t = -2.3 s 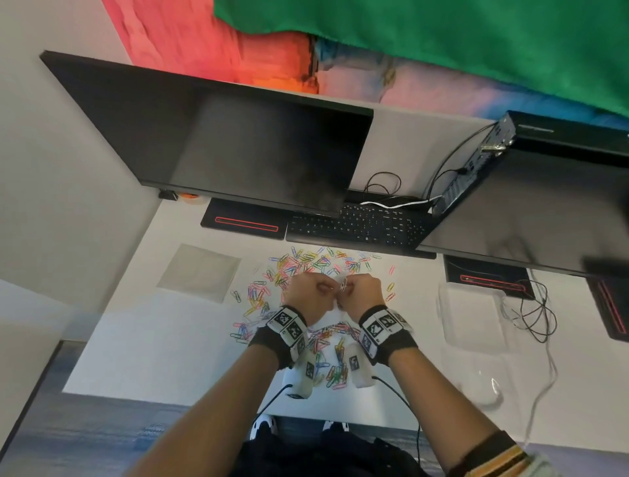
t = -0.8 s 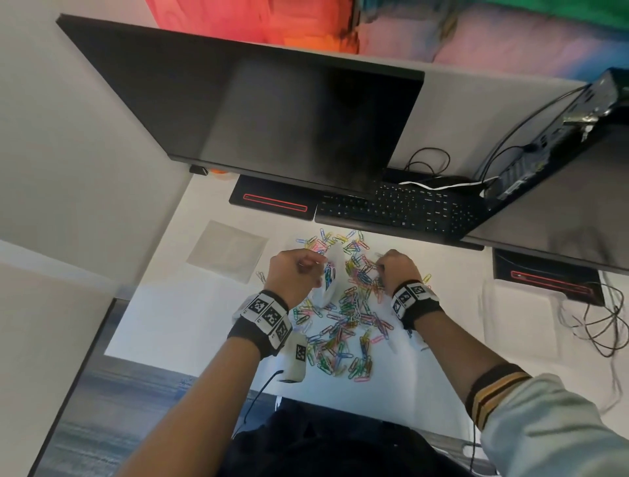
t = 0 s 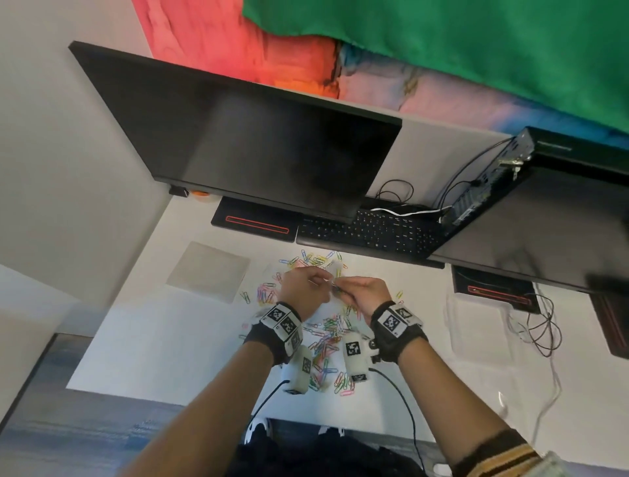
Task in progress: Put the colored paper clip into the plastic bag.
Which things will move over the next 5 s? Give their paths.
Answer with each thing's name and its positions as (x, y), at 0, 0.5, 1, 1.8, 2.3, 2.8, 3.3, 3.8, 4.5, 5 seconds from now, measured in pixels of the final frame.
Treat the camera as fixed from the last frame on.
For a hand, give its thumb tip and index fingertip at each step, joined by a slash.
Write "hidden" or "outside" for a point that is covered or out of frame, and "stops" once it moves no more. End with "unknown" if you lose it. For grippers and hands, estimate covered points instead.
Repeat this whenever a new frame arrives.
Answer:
small clear plastic bag: (329, 292) (324, 304) (319, 289) (335, 297) (333, 312) (320, 294) (321, 293) (331, 295) (328, 312) (309, 298)
pile of colored paper clips: (322, 320) (322, 320) (322, 320) (322, 320) (322, 320) (322, 320) (330, 323) (334, 330) stops
left hand: (329, 283)/(334, 283) (322, 289)/(329, 289) (307, 285)/(315, 285) (324, 292)/(329, 291) (332, 294)/(337, 292) (309, 286)/(315, 283) (308, 288)/(315, 285) (320, 292)/(326, 289) (326, 296)/(333, 294) (294, 284)/(300, 281)
right hand: (338, 283)/(336, 281) (337, 291)/(324, 295) (381, 305)/(393, 282) (386, 288)/(384, 280) (341, 294)/(333, 288) (384, 308)/(396, 294) (364, 307)/(352, 302) (364, 289)/(361, 279) (331, 296)/(330, 301) (366, 279)/(365, 271)

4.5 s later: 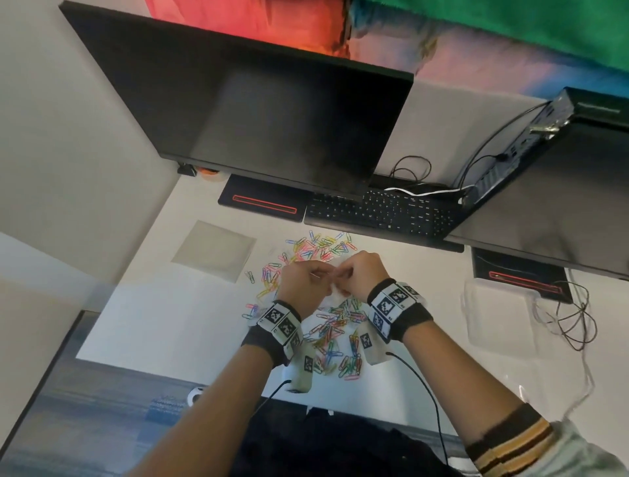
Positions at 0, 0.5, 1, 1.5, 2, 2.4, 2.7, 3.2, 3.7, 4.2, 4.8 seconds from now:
small clear plastic bag: (332, 292) (311, 276) (303, 285) (307, 283) (315, 292) (313, 295) (313, 287) (305, 284) (305, 283) (314, 282) (311, 303)
pile of colored paper clips: (327, 307) (327, 307) (326, 311) (323, 312) (323, 312) (323, 312) (323, 312) (330, 308) (327, 307) (320, 318) (320, 318)
left hand: (330, 275)/(337, 273) (296, 262)/(302, 259) (296, 274)/(301, 270) (299, 275)/(306, 271) (311, 274)/(317, 270) (308, 274)/(316, 271) (302, 272)/(311, 267) (292, 272)/(303, 267) (294, 277)/(303, 272) (302, 278)/(312, 272) (307, 283)/(317, 277)
right hand: (336, 276)/(335, 281) (376, 260)/(375, 252) (348, 289)/(335, 278) (349, 264)/(348, 260) (321, 274)/(318, 267) (322, 277)/(318, 282) (317, 265)/(316, 271) (354, 314)/(363, 280) (357, 293)/(358, 292) (339, 261)/(334, 256) (323, 282)/(312, 285)

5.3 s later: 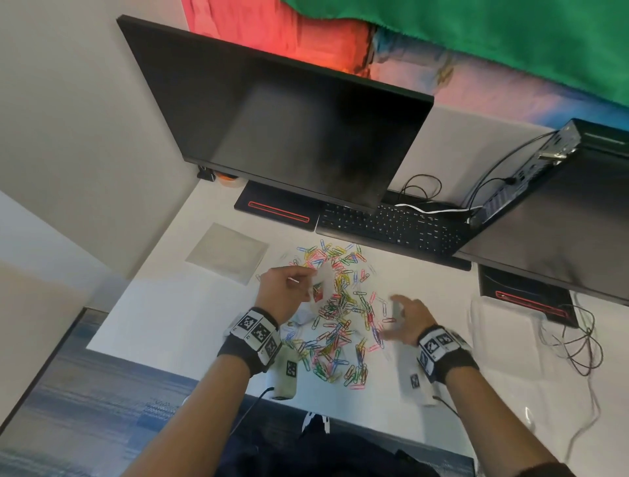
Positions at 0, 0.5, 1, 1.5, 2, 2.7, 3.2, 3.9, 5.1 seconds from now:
small clear plastic bag: (317, 292) (316, 293) (317, 294) (323, 303) (324, 304) (324, 294) stops
left hand: (307, 279)/(316, 274) (305, 281)/(314, 276) (309, 283)/(317, 278) (320, 284)/(328, 281) (322, 287)/(332, 283) (312, 281)/(321, 277) stops
right hand: (378, 337)/(389, 301) (359, 320)/(334, 293) (360, 305)/(361, 299) (327, 285)/(327, 281) (336, 289)/(324, 288) (375, 328)/(380, 300) (354, 306)/(347, 298) (345, 272)/(340, 266) (349, 272)/(343, 272)

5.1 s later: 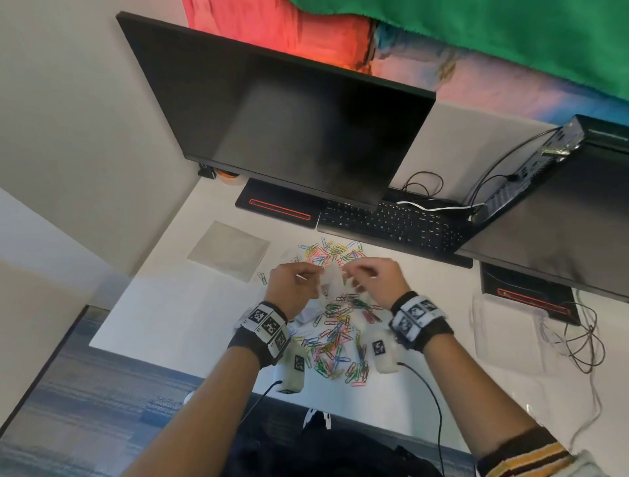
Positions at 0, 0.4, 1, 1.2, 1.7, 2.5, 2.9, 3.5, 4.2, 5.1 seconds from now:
small clear plastic bag: (325, 289) (312, 288) (312, 290) (314, 291) (322, 301) (321, 305) (319, 293) stops
left hand: (313, 277)/(323, 273) (298, 274)/(310, 271) (302, 273)/(311, 272) (306, 275)/(314, 274) (317, 280)/(324, 279) (318, 277)/(327, 276) (307, 275)/(316, 273) stops
right hand: (350, 270)/(344, 269) (360, 330)/(379, 292) (348, 298)/(346, 301) (353, 299)/(353, 297) (327, 278)/(324, 271) (329, 287)/(321, 288) (374, 301)/(376, 286) (341, 321)/(349, 293) (352, 304)/(352, 307) (348, 293)/(345, 285)

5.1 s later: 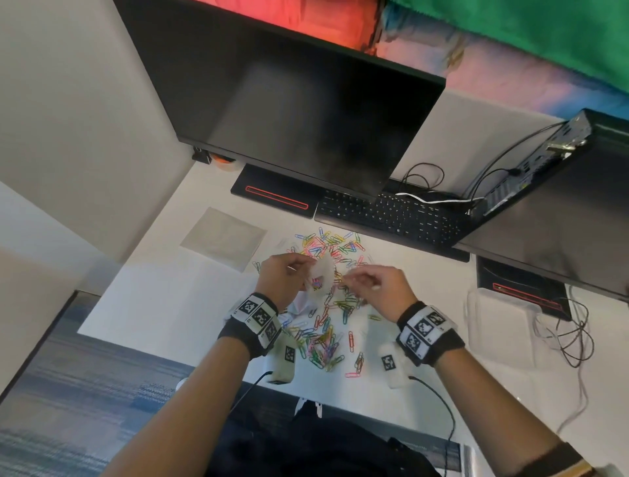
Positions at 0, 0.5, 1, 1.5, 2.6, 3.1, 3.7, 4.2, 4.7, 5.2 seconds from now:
small clear plastic bag: (316, 282) (287, 267) (262, 287) (279, 296) (274, 288) (230, 290) (250, 297) (261, 300) (251, 298) (239, 293)
pile of colored paper clips: (331, 303) (323, 294) (322, 288) (318, 292) (318, 292) (316, 282) (315, 277) (313, 270) (313, 270) (320, 274)
left hand: (306, 265)/(314, 263) (271, 244)/(281, 242) (246, 263)/(255, 261) (278, 274)/(284, 270) (256, 266)/(267, 264) (210, 272)/(223, 268) (237, 281)/(248, 278) (249, 287)/(258, 284) (238, 280)/(247, 276) (218, 282)/(228, 275)
right hand: (346, 285)/(343, 276) (331, 365)/(319, 322) (331, 328)/(326, 330) (309, 271)/(303, 260) (315, 310)/(315, 297) (301, 358)/(279, 330) (309, 313)/(309, 308) (266, 286)/(263, 277) (295, 297)/(296, 275) (295, 334)/(298, 290)

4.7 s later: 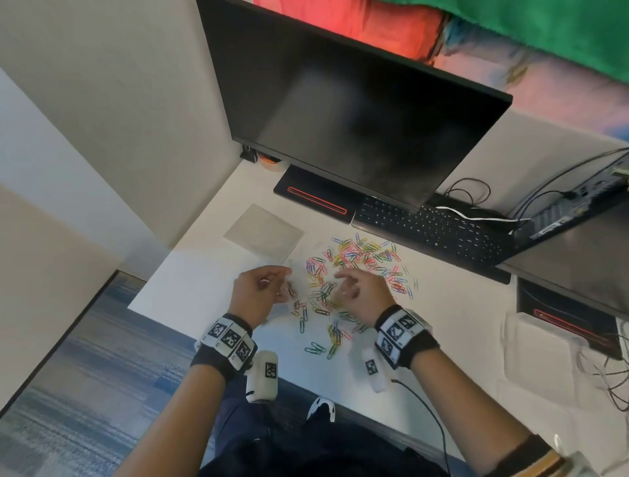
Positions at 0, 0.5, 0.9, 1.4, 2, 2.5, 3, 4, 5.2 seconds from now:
small clear plastic bag: (290, 294) (279, 289) (285, 290) (306, 297) (307, 300) (269, 282) (257, 279) (296, 291) (276, 285)
pile of colored paper clips: (352, 275) (358, 279) (360, 279) (366, 269) (366, 269) (366, 269) (356, 275) stops
left hand: (279, 276)/(288, 273) (260, 275)/(270, 270) (268, 276)/(279, 271) (297, 287)/(302, 286) (303, 286)/(308, 284) (246, 268)/(257, 264) (234, 267)/(244, 262) (289, 279)/(295, 277) (257, 273)/(265, 270)
right hand: (332, 298)/(334, 278) (326, 335)/(333, 292) (345, 318)/(333, 313) (333, 295)/(330, 286) (310, 286)/(307, 292) (309, 260)/(300, 255) (300, 356)/(283, 320) (334, 279)/(334, 273) (299, 380)/(294, 332)

